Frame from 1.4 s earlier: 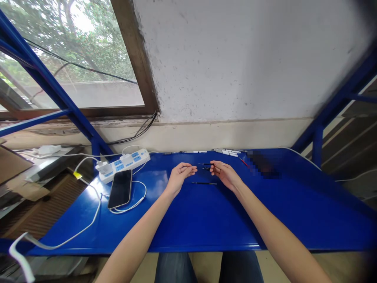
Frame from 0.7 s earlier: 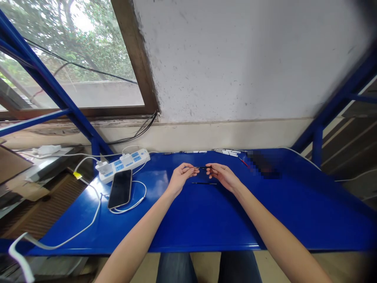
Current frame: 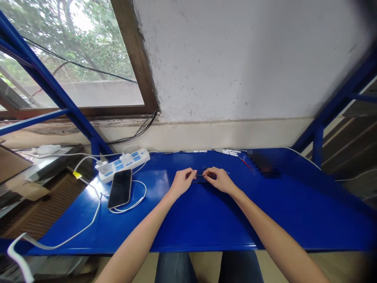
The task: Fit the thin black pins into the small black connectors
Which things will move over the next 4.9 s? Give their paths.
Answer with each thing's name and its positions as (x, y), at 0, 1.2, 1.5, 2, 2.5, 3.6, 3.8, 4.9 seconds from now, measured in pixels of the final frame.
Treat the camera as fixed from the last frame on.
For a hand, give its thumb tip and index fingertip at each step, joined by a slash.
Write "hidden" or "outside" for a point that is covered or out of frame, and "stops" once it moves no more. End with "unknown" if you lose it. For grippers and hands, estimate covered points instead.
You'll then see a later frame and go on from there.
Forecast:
left hand: (196, 170)/(196, 177) (183, 174)/(185, 175) (185, 173)/(187, 175) (187, 174)/(189, 176) (187, 174)/(190, 175) (192, 175)/(195, 174) stops
right hand: (206, 176)/(203, 177) (214, 171)/(211, 171) (214, 173)/(212, 171) (204, 183)/(203, 176) (207, 183)/(204, 183) (215, 173)/(213, 172) (216, 174)/(214, 173) (216, 170)/(214, 171)

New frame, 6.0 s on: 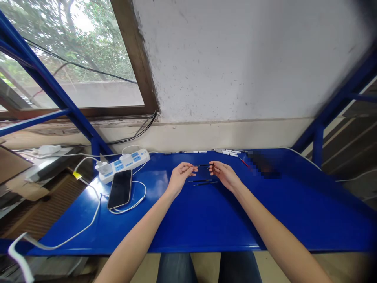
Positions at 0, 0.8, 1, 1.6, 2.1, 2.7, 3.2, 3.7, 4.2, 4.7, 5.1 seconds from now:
thin black pin: (204, 166) (200, 172) (200, 175) (200, 180) (200, 181) (201, 180) (201, 180) (201, 180) hidden hidden hidden
thin black pin: hidden hidden hidden hidden hidden hidden (212, 169) (212, 169) (210, 169) (208, 167) (204, 166)
left hand: (194, 168)/(192, 167) (196, 172)/(195, 175) (196, 175)/(195, 178) (190, 175)/(192, 178) (191, 176)/(193, 179) (181, 174)/(184, 171) (181, 174)/(185, 173) (185, 174)/(188, 176) (190, 172)/(191, 172) (192, 166)/(191, 175) (195, 168)/(194, 170)
right hand: (214, 163)/(210, 163) (206, 174)/(204, 174) (207, 176)/(204, 176) (204, 183)/(201, 178) (205, 183)/(202, 181) (205, 178)/(204, 177) (218, 172)/(215, 170) (217, 173)/(216, 172) (212, 171)/(212, 173) (212, 167)/(211, 168) (213, 164)/(209, 164)

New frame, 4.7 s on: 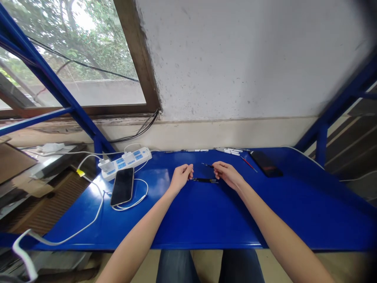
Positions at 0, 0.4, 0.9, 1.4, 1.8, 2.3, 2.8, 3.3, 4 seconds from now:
thin black pin: (210, 166) (206, 165) (204, 166) (202, 173) (204, 174) (203, 177) (202, 178) (204, 178) hidden
thin black pin: hidden hidden hidden hidden hidden (217, 169) (217, 169) (217, 167) (210, 162)
left hand: (193, 164)/(193, 173) (197, 167)/(196, 169) (198, 168)/(197, 167) (199, 171)/(199, 173) (184, 169)/(187, 166) (184, 170)/(186, 172) (188, 170)/(191, 172) (193, 169)/(194, 169) (194, 166)/(194, 167)
right hand: (214, 165)/(213, 167) (215, 162)/(211, 163) (214, 164)/(208, 165) (207, 175)/(204, 175) (211, 175)/(207, 175) (206, 182)/(204, 178) (205, 182)/(203, 179) (222, 170)/(221, 166) (216, 162)/(216, 164)

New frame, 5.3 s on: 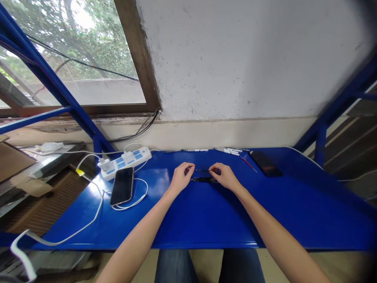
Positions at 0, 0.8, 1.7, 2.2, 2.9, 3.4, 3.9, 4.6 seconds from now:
bunch of thin black pins: (204, 180) (204, 179) (203, 172) (207, 172) (202, 172) (200, 171) (203, 170) (203, 170)
left hand: (193, 167)/(196, 167) (193, 175)/(197, 176) (196, 177)/(199, 170) (202, 183)/(201, 171) (201, 182)/(203, 169) (193, 177)/(191, 166) unknown
right hand: (211, 171)/(209, 173) (208, 182)/(206, 177) (210, 175)/(209, 174) (209, 175)/(208, 173) (202, 180)/(200, 168) (205, 178)/(206, 166) stops

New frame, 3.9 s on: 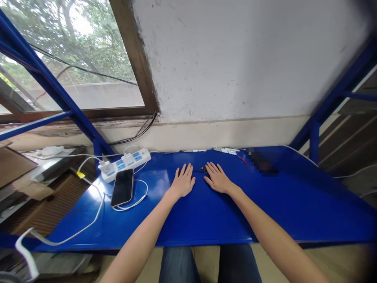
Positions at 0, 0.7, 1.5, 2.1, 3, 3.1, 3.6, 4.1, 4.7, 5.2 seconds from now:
bunch of thin black pins: (201, 170) (201, 170) (212, 165) (214, 167) stops
thin black pin: hidden hidden hidden hidden (209, 166) (209, 164) (207, 162) (206, 161) (201, 163) (199, 166)
right hand: (204, 177)/(205, 165) (203, 178)/(203, 166) (212, 171)/(213, 162) (216, 169)/(215, 167) (212, 168)/(212, 170) (211, 165)/(211, 168) (214, 162)/(212, 162) (215, 159)/(209, 159) (212, 162)/(207, 162) (210, 165)/(203, 165)

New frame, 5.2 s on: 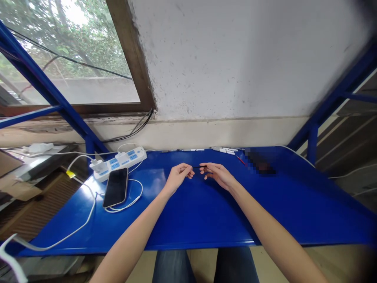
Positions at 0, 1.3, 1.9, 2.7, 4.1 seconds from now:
thin black pin: (197, 167) (197, 178) (198, 179) stops
left hand: (193, 167)/(193, 170) (179, 172)/(183, 170) (181, 170)/(184, 172) (187, 171)/(190, 170) (187, 165)/(187, 169)
right hand: (208, 166)/(201, 166) (201, 179)/(197, 179) (202, 179)/(198, 179) (217, 171)/(216, 169) (211, 164)/(211, 166)

